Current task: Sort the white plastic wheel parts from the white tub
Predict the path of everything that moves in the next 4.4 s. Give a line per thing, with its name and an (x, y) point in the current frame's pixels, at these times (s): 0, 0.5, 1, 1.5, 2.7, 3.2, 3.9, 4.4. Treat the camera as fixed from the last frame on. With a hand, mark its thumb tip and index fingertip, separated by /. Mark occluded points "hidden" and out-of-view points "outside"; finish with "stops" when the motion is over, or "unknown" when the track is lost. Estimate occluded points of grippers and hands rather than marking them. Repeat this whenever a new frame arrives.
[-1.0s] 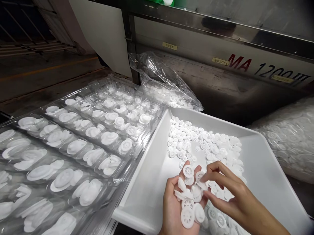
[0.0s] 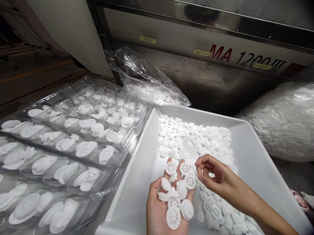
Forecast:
handful of white plastic wheels: (177, 192) (177, 192) (177, 193) (178, 193) (177, 192) (177, 192) (183, 197) (190, 197)
left hand: (166, 176)/(168, 161) (167, 177)/(171, 162) (167, 177)/(170, 161) (167, 176)/(170, 161) (167, 178)/(168, 162) (168, 176)/(170, 161) (176, 175)/(177, 162) (181, 179)/(181, 163)
right hand: (199, 177)/(197, 170) (198, 168)/(192, 166) (195, 180)/(200, 180) (197, 178)/(199, 180) (210, 217)/(213, 198) (202, 201)/(200, 190) (199, 194)/(188, 189) (198, 164)/(199, 171)

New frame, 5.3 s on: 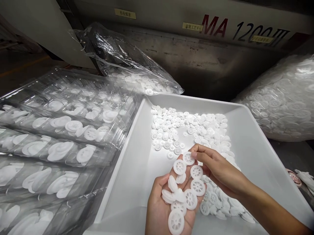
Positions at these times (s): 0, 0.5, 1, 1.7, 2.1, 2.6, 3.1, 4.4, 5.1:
handful of white plastic wheels: (183, 191) (183, 191) (184, 190) (182, 193) (179, 195) (183, 194) (183, 193) (183, 190) (184, 198)
left hand: (173, 175)/(179, 158) (173, 176)/(182, 165) (173, 175)/(183, 166) (172, 172)/(182, 157) (174, 172)/(181, 156) (175, 175)/(183, 160) (176, 174)/(184, 159) (172, 174)/(182, 157) (176, 173)/(188, 160)
right hand: (191, 152)/(194, 162) (191, 154)/(193, 163) (194, 148)/(193, 164) (211, 151)/(210, 151) (197, 184)/(189, 187) (204, 175)/(197, 177) (205, 173)/(194, 176) (200, 181)/(193, 164) (197, 189)/(194, 192)

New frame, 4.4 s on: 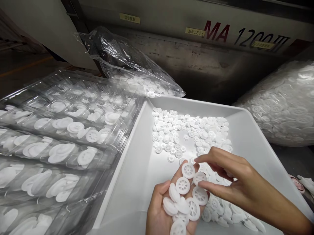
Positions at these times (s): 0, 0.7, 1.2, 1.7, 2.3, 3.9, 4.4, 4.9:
handful of white plastic wheels: (185, 196) (186, 204) (186, 209) (188, 200) (189, 199) (185, 197) (183, 197) (182, 197)
left hand: (174, 179)/(184, 161) (178, 177)/(190, 164) (180, 175)/(191, 166) (177, 177)/(188, 162) (180, 181)/(190, 161) (171, 176)/(188, 163) (176, 176)/(190, 164) (175, 185)/(185, 162)
right hand: (203, 186)/(196, 168) (200, 195)/(198, 198) (196, 191)/(184, 187) (204, 182)/(193, 178) (196, 181)/(191, 166) unknown

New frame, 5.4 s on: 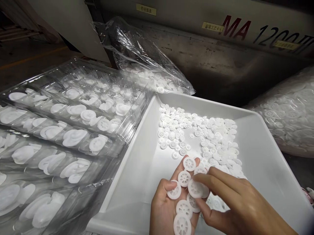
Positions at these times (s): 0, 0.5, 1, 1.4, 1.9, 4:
handful of white plastic wheels: (187, 193) (187, 191) (183, 188) (185, 189) (185, 188) (189, 187)
left hand: (178, 177)/(189, 156) (177, 178)/(183, 157) (178, 180)/(181, 155) (177, 173)/(186, 153) (172, 176)/(185, 155) (175, 175)/(185, 156)
right hand: (200, 196)/(194, 183) (201, 197)/(192, 177) (208, 206)/(203, 199) (208, 210)/(195, 216) (204, 211)/(197, 221) outside/(217, 230)

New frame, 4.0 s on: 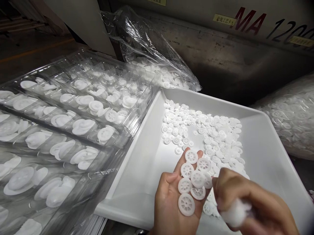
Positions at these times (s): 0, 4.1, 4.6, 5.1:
handful of white plastic wheels: (193, 180) (188, 176) stops
left hand: (179, 168)/(189, 150) (178, 167)/(181, 148) (175, 168)/(177, 148) (177, 170)/(180, 150)

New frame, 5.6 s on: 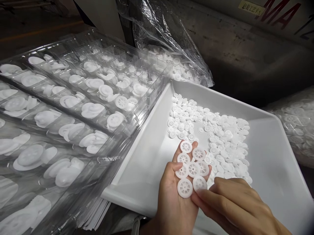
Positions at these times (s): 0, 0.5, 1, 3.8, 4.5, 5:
handful of white plastic wheels: (192, 169) (193, 168) (193, 169) (204, 168) (234, 183) (226, 185)
left hand: (182, 158)/(188, 141) (184, 159)/(193, 144) (189, 161)/(189, 143) (195, 165)/(200, 143) (241, 192)/(244, 157) (220, 180)/(203, 147)
right hand: (212, 208)/(200, 199) (201, 198)/(196, 189) (198, 199)/(196, 184) unknown

